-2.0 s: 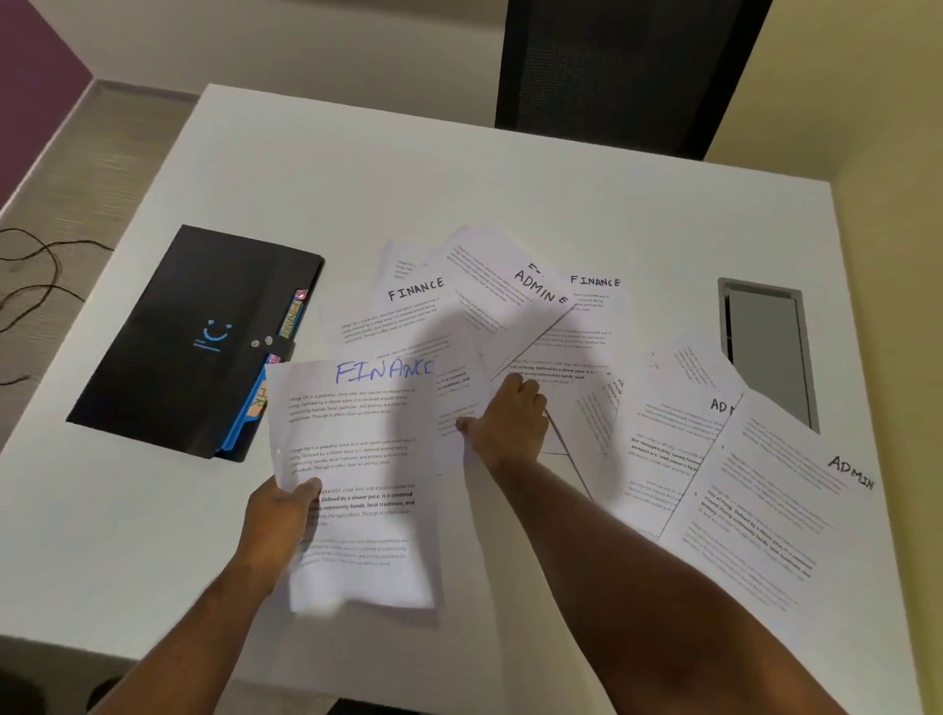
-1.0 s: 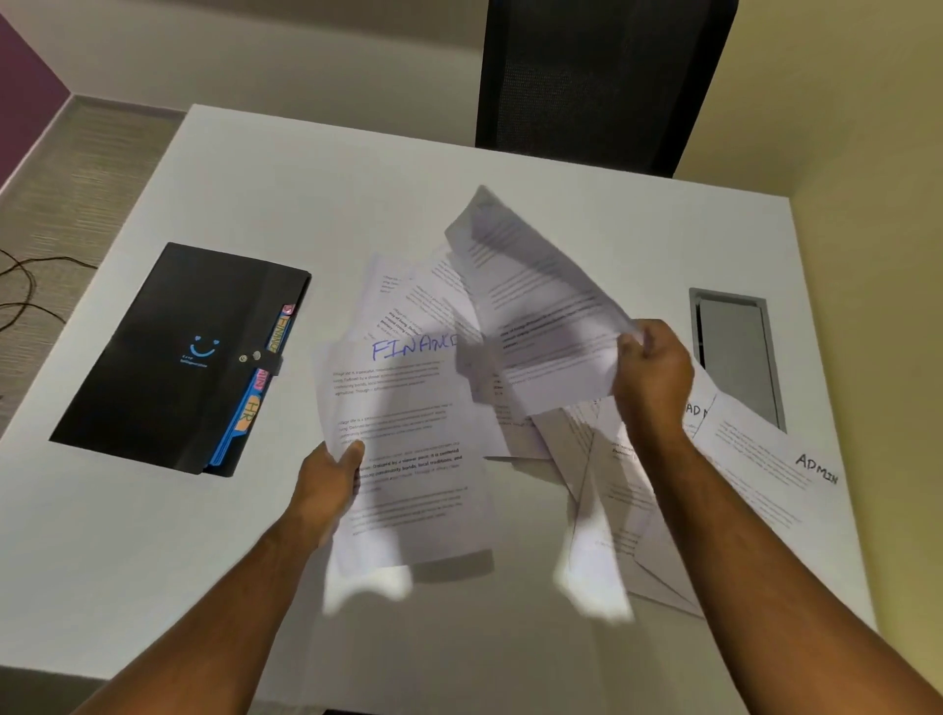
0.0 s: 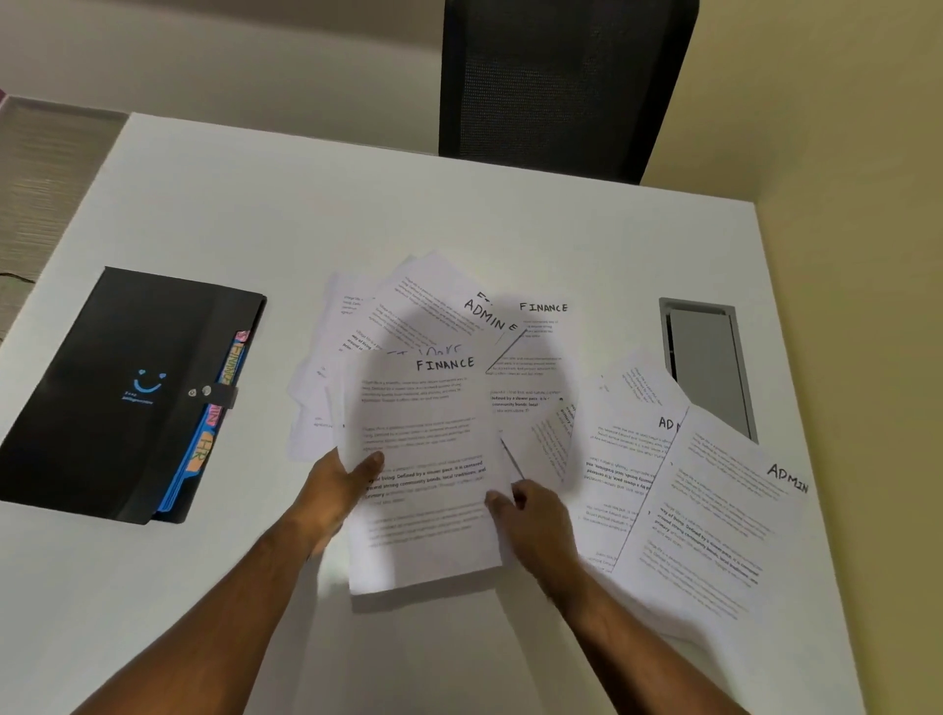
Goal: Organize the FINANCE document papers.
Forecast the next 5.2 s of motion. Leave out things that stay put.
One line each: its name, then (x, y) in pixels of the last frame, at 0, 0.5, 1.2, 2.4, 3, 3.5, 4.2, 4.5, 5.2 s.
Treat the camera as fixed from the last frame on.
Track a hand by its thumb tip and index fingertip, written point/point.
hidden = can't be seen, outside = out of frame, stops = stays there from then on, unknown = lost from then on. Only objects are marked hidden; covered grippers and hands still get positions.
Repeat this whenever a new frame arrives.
stack of FINANCE papers: (420, 464) (409, 466) (410, 470) (377, 474) (415, 487) (410, 491) stops
sheet marked FINANCE in black: (528, 383) (524, 373) (520, 370) (465, 457) (415, 486) (413, 483) (413, 481) (415, 485) (410, 496)
sheet marked FINANCE in black: hidden hidden hidden (533, 313) (533, 313) (521, 375) (520, 367) (531, 348) (573, 354)
left hand: (384, 453)/(384, 441) (371, 453)/(366, 451) (375, 452)/(369, 455) (373, 440)/(389, 452) (376, 464)/(384, 457) (373, 464)/(372, 457) (371, 466)/(374, 466) (371, 466)/(371, 464) (371, 472)/(380, 466)
right hand: (499, 481)/(505, 496) (542, 376)/(587, 359) (573, 358)/(569, 365) (537, 428)/(531, 431) (523, 403)/(526, 411) (536, 348)/(567, 327) (534, 344)/(564, 324) (564, 318)/(575, 325) (624, 326)/(623, 309)

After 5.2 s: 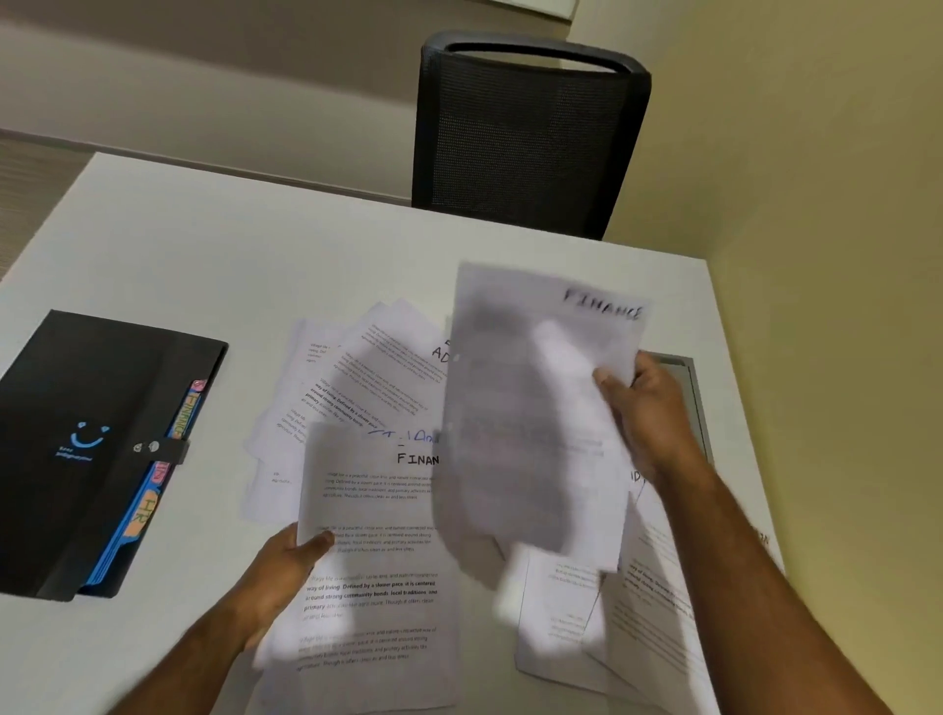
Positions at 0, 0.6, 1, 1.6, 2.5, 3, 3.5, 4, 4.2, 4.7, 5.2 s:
stack of FINANCE papers: (371, 560) (388, 566) (374, 566) (367, 556) (369, 567) (363, 583) (375, 591) (388, 579) (402, 550) (443, 534) (449, 593)
sheet marked FINANCE in black: (541, 413) (392, 570) (374, 573) (368, 556) (368, 574) (361, 595) hidden hidden hidden hidden hidden
sheet marked FINANCE in black: hidden hidden hidden (473, 376) (552, 308) (545, 438) (411, 568) (391, 583) (402, 553) hidden hidden
left hand: (332, 534)/(342, 526) (340, 525)/(351, 527) (336, 529)/(341, 524) (326, 529)/(331, 530) (328, 538)/(336, 525) (333, 550)/(343, 551) (322, 522)/(351, 533) (347, 545)/(357, 544) (358, 532)/(369, 524) (365, 550)/(379, 528) (368, 597)/(379, 593)
right hand: (590, 384)/(588, 367) (468, 530)/(463, 524) (470, 464)/(476, 464) (480, 382)/(484, 379) (656, 290)/(643, 278) (647, 350)/(635, 355) (517, 485)/(504, 491) (478, 486)/(481, 482) (468, 516)/(493, 483) (514, 565)/(513, 526) (509, 622)/(500, 606)

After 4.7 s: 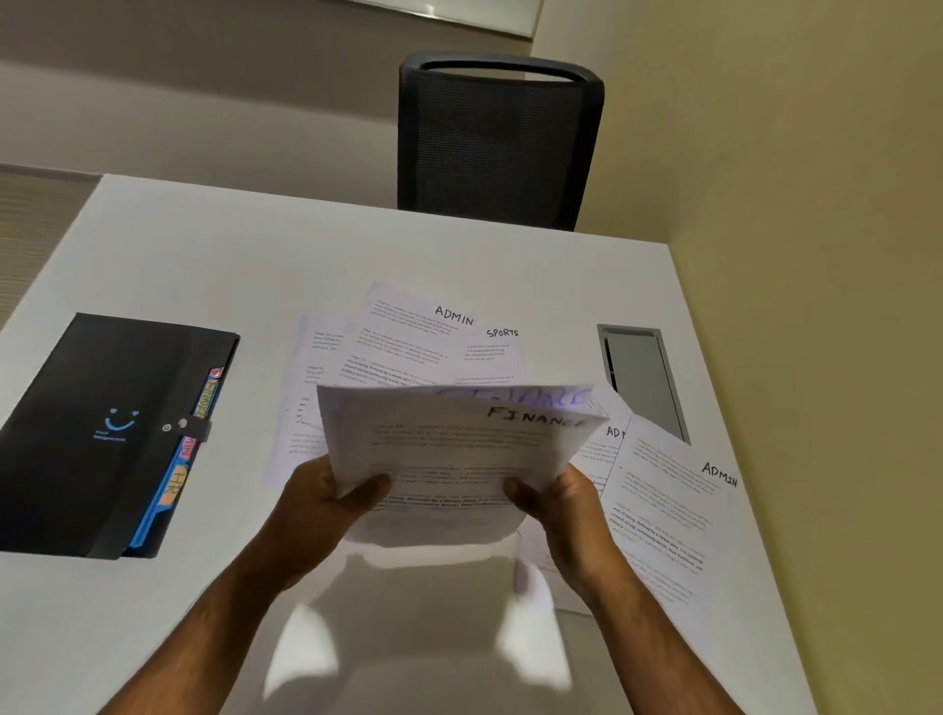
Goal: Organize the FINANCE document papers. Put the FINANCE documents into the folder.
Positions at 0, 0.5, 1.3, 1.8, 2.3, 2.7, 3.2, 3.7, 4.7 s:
stack of FINANCE papers: (446, 464) (454, 518) (461, 525) (446, 511) (402, 507) (380, 497) (353, 500) (350, 494) (221, 437)
black expanding folder with smiley: (106, 433) (106, 433) (106, 433) (106, 433) (106, 433) (106, 433) (101, 434) (91, 429) (82, 423)
left hand: (381, 479)/(392, 458) (385, 527)/(395, 517) (387, 526)/(390, 505) (375, 520)/(385, 505) (307, 513)/(311, 506) (161, 459)/(133, 441) (174, 470)/(133, 424) (121, 458)/(122, 403) (111, 452)/(121, 420)
right hand: (508, 489)/(505, 457) (507, 543)/(498, 524) (522, 548)/(512, 544) (516, 539)/(506, 541) (462, 535)/(449, 524) (430, 523)/(420, 518) (405, 526)/(392, 507) (399, 518)/(386, 499) (285, 440)/(276, 432)

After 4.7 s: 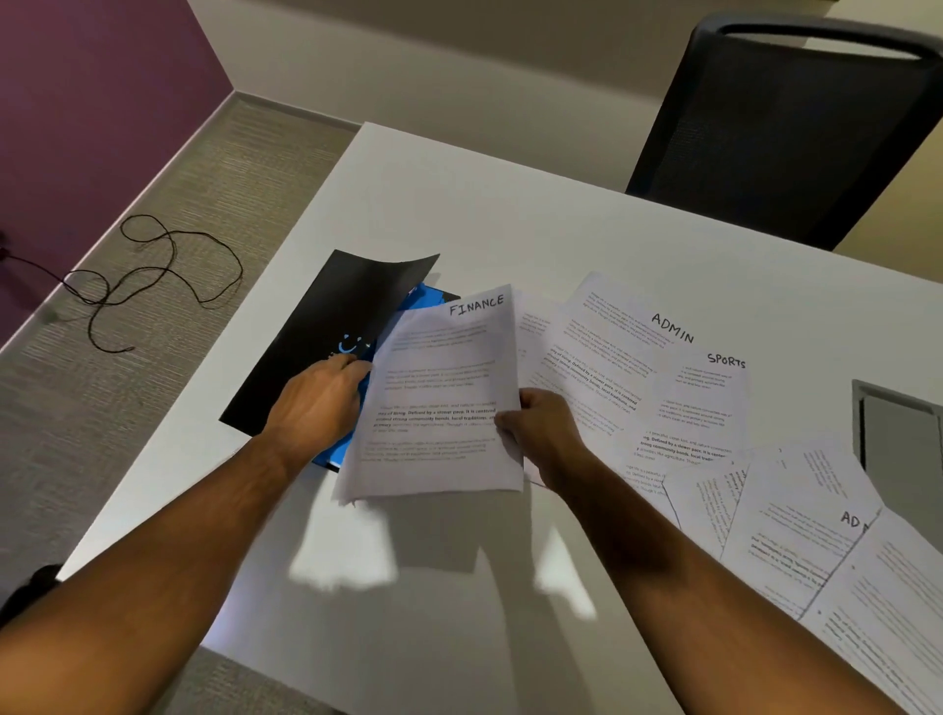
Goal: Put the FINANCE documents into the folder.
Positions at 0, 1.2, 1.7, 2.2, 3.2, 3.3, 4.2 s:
stack of FINANCE papers: (439, 401) (403, 373) (395, 364) (399, 361) (408, 355) (415, 355) hidden
black expanding folder with smiley: (332, 354) (320, 346) (328, 342) (331, 342) (338, 341) (343, 343) (748, 528)
left hand: (356, 389)/(366, 362) (368, 384)/(366, 379) (377, 392)/(365, 376) unknown
right hand: (502, 424)/(494, 414) (416, 394)/(412, 385) (387, 407)/(393, 385) unknown

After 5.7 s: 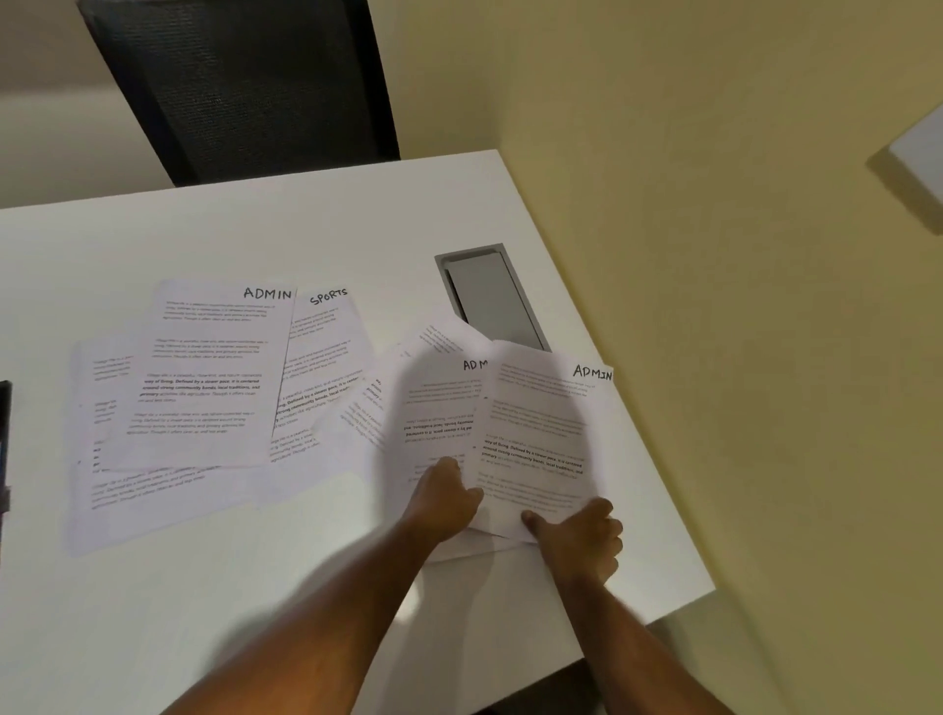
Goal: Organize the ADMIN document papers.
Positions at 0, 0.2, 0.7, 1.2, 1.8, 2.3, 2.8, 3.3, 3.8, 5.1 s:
sheet marked ADMIN in black: (539, 442) (533, 441) (527, 438) (509, 479) (393, 517) (319, 546) (292, 556) (290, 562) (291, 556) hidden
sheet marked ADMIN in black: (439, 435) (439, 435) (439, 435) (439, 435) (439, 435) (461, 454) (458, 452) (433, 449) (448, 441) (295, 554)
left hand: (480, 491)/(469, 481) (488, 488)/(472, 476) (499, 500)/(483, 481) (461, 499)/(463, 489) (344, 509)/(352, 489) (262, 533)/(265, 532) (238, 544)/(239, 552) (231, 550)/(236, 550) (228, 551)/(235, 539) (221, 558)/(228, 545)
right hand: (524, 513)/(586, 512) (539, 495)/(588, 510) (579, 479)/(584, 505) (569, 498)/(570, 479) (475, 518)/(475, 512) (488, 491)/(536, 475) (490, 493)/(523, 479) (496, 487)/(489, 497) (520, 468)/(517, 472) (371, 553)/(376, 548)

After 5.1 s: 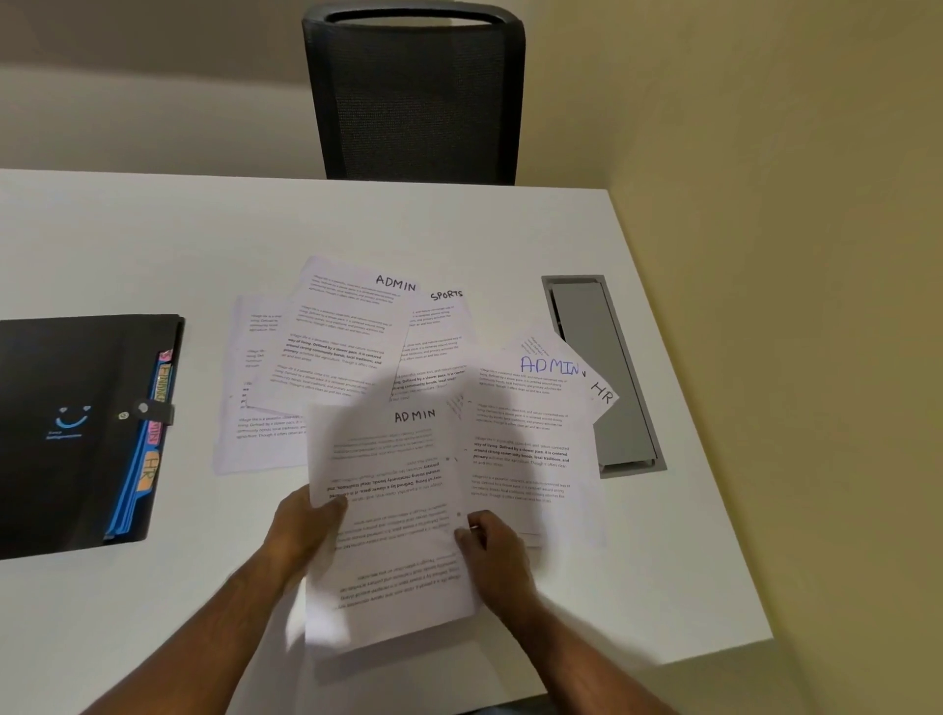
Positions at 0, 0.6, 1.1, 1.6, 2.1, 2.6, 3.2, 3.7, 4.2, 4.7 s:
sheet marked ADMIN in blue: (528, 442) (525, 443) (536, 453) (538, 458) (532, 455) (532, 458) (524, 448) (407, 516) (386, 524) (386, 527)
left hand: (341, 502)/(345, 493) (337, 500)/(342, 489) (336, 500)/(339, 488) (340, 498)/(342, 485) (338, 498)/(340, 488) (338, 502)/(344, 490) (345, 501)/(346, 495) (343, 474)/(351, 492) (339, 501)/(338, 494) (336, 502)/(338, 493)
right hand: (466, 527)/(470, 525) (547, 506)/(601, 500) (584, 518)/(604, 503) (587, 513)/(624, 506) (578, 518)/(601, 503) (596, 509)/(605, 510) (598, 511)/(598, 498) (494, 557)/(487, 549) (577, 517)/(599, 517) (599, 539)/(609, 541)

